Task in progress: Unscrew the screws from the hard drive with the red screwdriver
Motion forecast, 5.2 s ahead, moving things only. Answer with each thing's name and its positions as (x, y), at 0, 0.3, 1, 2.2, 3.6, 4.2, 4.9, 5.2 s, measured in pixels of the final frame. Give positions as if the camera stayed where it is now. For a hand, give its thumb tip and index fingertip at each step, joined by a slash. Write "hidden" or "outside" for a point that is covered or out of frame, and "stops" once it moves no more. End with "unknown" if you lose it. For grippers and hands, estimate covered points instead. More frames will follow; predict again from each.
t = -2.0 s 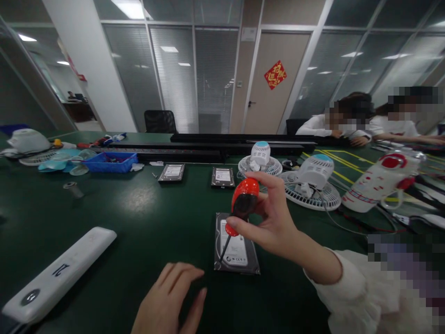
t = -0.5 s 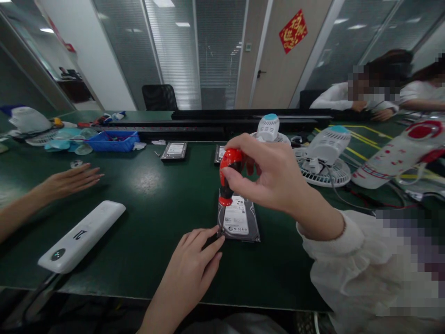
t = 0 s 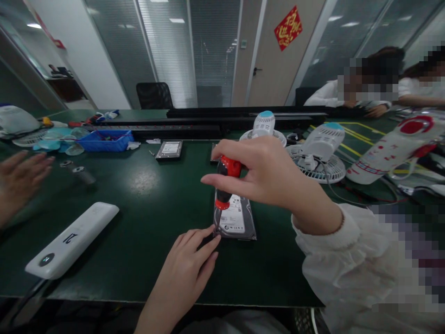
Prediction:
right hand: (203, 178)/(220, 167) (209, 175)/(206, 156) (208, 188)/(209, 163) (201, 179)/(217, 163) (219, 175)/(213, 167) (215, 177)/(212, 163) (218, 178)/(207, 165) (218, 177)/(223, 172)

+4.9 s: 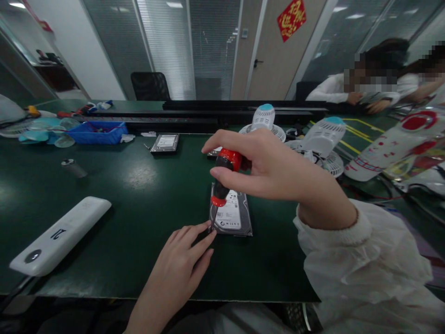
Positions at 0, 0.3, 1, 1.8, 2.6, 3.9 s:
right hand: (213, 171)/(202, 158) (213, 170)/(218, 166) (215, 168)/(223, 164) (216, 167)/(224, 163) (209, 175)/(211, 159) (206, 181)/(210, 158)

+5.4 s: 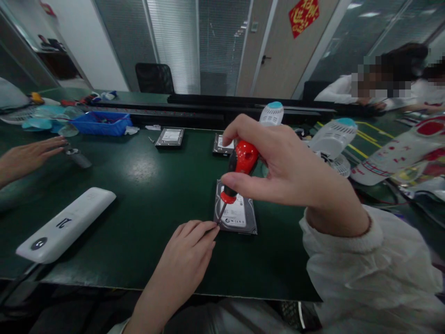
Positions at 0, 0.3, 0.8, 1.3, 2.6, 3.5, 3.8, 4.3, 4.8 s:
right hand: (222, 175)/(222, 150) (226, 174)/(223, 152) (221, 175)/(225, 155) (217, 176)/(221, 152) (230, 172)/(224, 154) (223, 171)/(203, 142) (227, 171)/(202, 142) (219, 178)/(204, 145) (223, 173)/(211, 146)

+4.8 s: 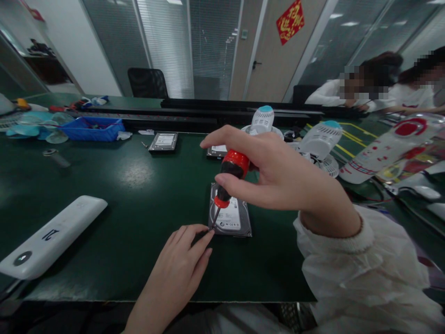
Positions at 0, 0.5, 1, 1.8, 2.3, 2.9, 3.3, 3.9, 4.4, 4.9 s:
right hand: (216, 177)/(203, 150) (217, 184)/(208, 159) (215, 177)/(213, 159) (230, 183)/(212, 156) (210, 177)/(221, 160) (223, 175)/(217, 160) (224, 179)/(215, 159) (212, 180)/(220, 164) (217, 176)/(210, 155) (223, 180)/(208, 156)

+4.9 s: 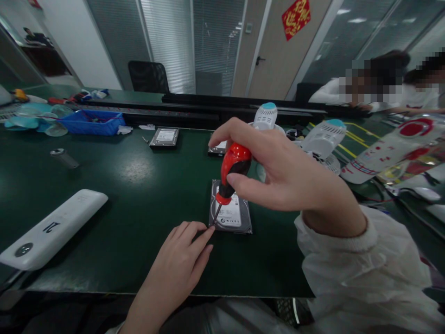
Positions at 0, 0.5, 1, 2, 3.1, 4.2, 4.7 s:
right hand: (226, 176)/(211, 152) (213, 175)/(214, 150) (224, 174)/(217, 153) (224, 177)/(213, 154) (227, 178)/(217, 154) (227, 171)/(218, 157) (222, 172)/(217, 158)

